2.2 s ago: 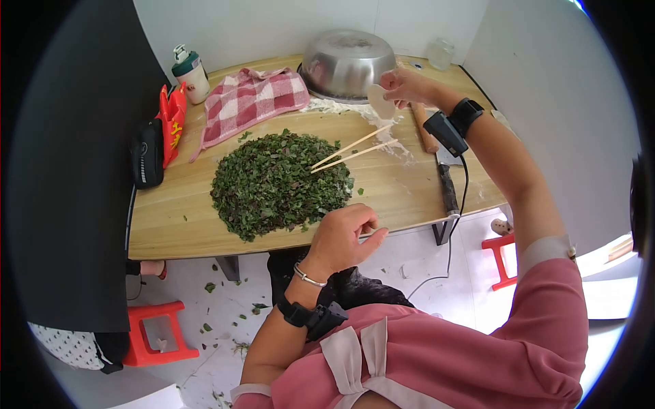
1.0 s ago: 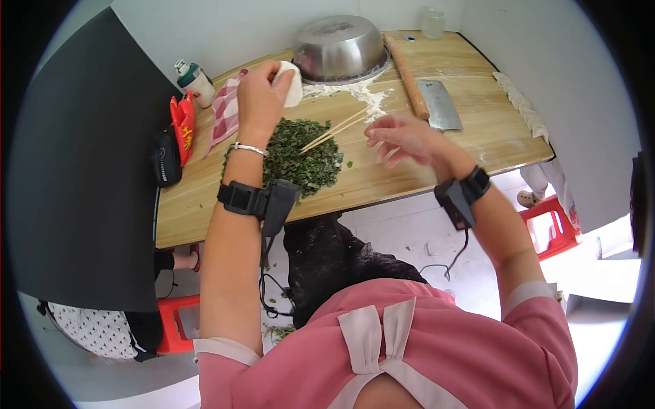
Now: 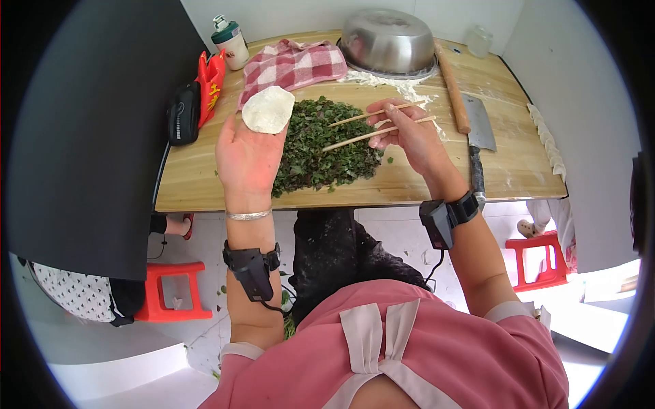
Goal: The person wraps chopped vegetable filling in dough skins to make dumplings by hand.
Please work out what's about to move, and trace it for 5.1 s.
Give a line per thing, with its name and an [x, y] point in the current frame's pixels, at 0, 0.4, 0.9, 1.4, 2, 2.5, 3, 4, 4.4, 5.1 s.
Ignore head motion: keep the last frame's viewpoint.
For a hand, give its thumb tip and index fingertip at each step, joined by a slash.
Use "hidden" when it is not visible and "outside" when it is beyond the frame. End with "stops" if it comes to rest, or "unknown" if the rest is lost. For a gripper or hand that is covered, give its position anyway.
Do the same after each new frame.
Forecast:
round white dumpling wrapper: [267, 109] [268, 121] [273, 124] [287, 131] [308, 133] stops
pair of wooden chopsticks: [377, 124] [385, 118] [392, 112] [392, 96] [376, 107] [375, 106] [379, 101] [377, 104] [378, 102] [393, 92]
left hand: [236, 111]/[259, 89] [229, 123]/[264, 103] [228, 128]/[268, 106] [241, 131]/[282, 113] [276, 124]/[306, 111] stops
right hand: [389, 104]/[372, 113] [395, 96]/[379, 105] [397, 96]/[383, 107] [403, 75]/[385, 84] [388, 86]/[370, 94] [385, 87]/[369, 96] [394, 80]/[376, 89] [390, 82]/[375, 90] [392, 80]/[375, 88] [413, 72]/[395, 78]

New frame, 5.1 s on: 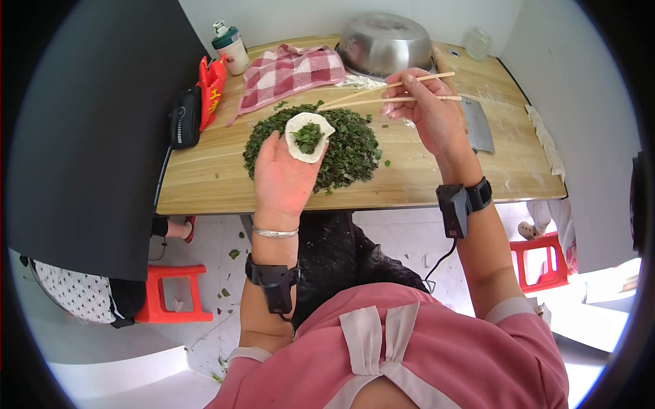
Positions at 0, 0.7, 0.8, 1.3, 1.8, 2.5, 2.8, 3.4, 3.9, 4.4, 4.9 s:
round white dumpling wrapper: [308, 137] [296, 135] [294, 135] [253, 138] [218, 142] [210, 156] stops
pair of wooden chopsticks: [388, 95] [417, 107] [423, 98] [408, 119] [390, 143] stops
left hand: [276, 132]/[303, 118] [264, 131]/[290, 117] [262, 133]/[289, 120] unknown
right hand: [407, 75]/[390, 81] [423, 91]/[414, 100] [426, 84]/[416, 92] [410, 125]/[405, 116] [410, 94]/[401, 92] [387, 88]/[387, 89] [387, 93]/[388, 95] [373, 82]/[360, 82] [371, 86]/[358, 91] [329, 87]/[318, 93] [284, 102]/[275, 110]

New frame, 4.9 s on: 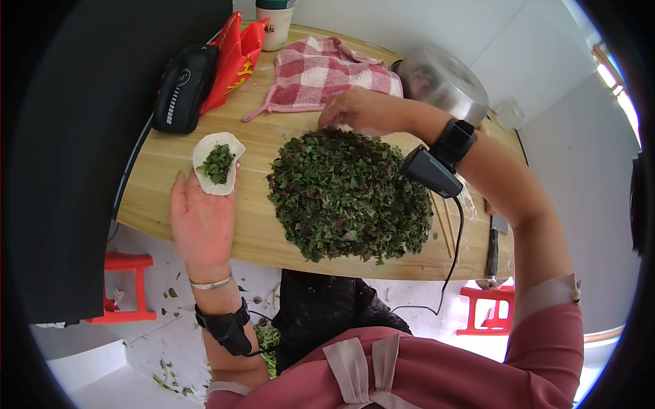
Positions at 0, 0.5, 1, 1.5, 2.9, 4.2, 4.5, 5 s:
round white dumpling wrapper: [217, 163] [217, 163] [269, 174] [457, 226] [466, 229] [460, 231] stops
left hand: [179, 173]/[207, 149] [181, 172]/[207, 147] [215, 172]/[267, 147] [442, 216]/[466, 201] [458, 225]/[456, 208] [459, 229]/[457, 211] [464, 235]/[461, 217] [464, 236]/[463, 221]
right hand: [346, 122]/[326, 126] [321, 124]/[290, 130] [403, 167]/[386, 149] [451, 255]/[459, 252] [483, 236]/[495, 228] [474, 250]/[478, 244] [472, 249]/[473, 244] [473, 250]/[478, 241]

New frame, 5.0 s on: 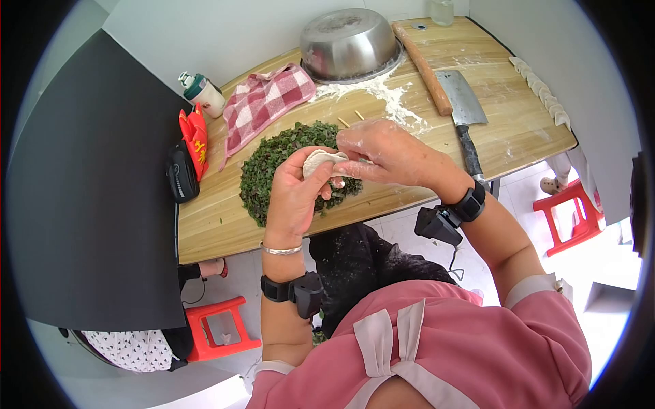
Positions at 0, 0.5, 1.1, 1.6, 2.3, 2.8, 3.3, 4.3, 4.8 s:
round white dumpling wrapper: [324, 162] [326, 161] [333, 167] [330, 139] [319, 155] [329, 162] [338, 165] [347, 172] [345, 147]
left hand: [329, 162]/[332, 150] [326, 163]/[325, 144] [336, 168]/[336, 150] [326, 154]/[316, 131] [316, 162]/[323, 144] [330, 166]/[337, 150] [343, 170]/[347, 156] [353, 181]/[357, 164] [331, 153]/[342, 138]
right hand: [343, 169]/[356, 157] [346, 163]/[353, 152] [343, 166]/[355, 154] [338, 143]/[345, 137] [350, 162]/[362, 140] [355, 166]/[366, 155] [356, 178]/[386, 158] [362, 177]/[374, 162] [354, 141]/[370, 144]

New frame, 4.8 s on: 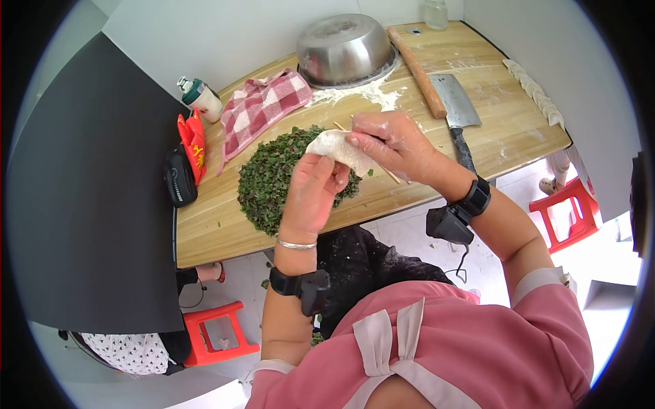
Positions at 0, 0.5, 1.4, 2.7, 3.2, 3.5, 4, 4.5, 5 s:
round white dumpling wrapper: [341, 149] [366, 182] [351, 169] [349, 160] [337, 164] [330, 158] [331, 151] [340, 158] [347, 137]
left hand: [327, 155]/[337, 141] [362, 169]/[375, 165] [345, 153]/[355, 142] [337, 156]/[347, 155] [341, 157]/[351, 155] [333, 153]/[339, 149] [338, 160]/[343, 148] [342, 165]/[327, 138] [327, 157]/[328, 170]
right hand: [349, 144]/[365, 146] [342, 145]/[361, 161] [348, 146]/[362, 146] [355, 147]/[365, 149] [352, 154]/[362, 151] [353, 150]/[360, 150] [357, 151]/[365, 150] [350, 169]/[336, 142] [348, 146]/[348, 132]

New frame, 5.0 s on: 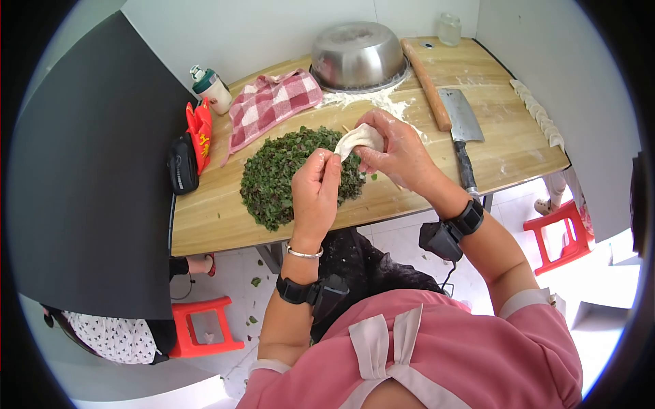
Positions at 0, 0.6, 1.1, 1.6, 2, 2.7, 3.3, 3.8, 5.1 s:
round white dumpling wrapper: [359, 140] [523, 144] [560, 151] [559, 150] [559, 150] hidden hidden hidden hidden
red and white checkered towel: [271, 103] [271, 103] [271, 103] [271, 103] [271, 103] [271, 103] [265, 99] [258, 89] [257, 87]
left hand: [338, 158]/[337, 170] [391, 188]/[378, 197] [388, 190]/[379, 195] [396, 200]/[380, 201] [391, 200]/[376, 201] [221, 152]/[218, 150] [239, 134]/[237, 128] [223, 85]/[221, 91] [230, 87]/[229, 89]
right hand: [359, 148]/[359, 135] [525, 147]/[527, 141] [561, 156]/[561, 146] [563, 153]/[569, 140] [554, 113]/[554, 98] [363, 98]/[362, 93] [295, 81]/[299, 80] [285, 89]/[284, 73] [306, 83]/[300, 79]

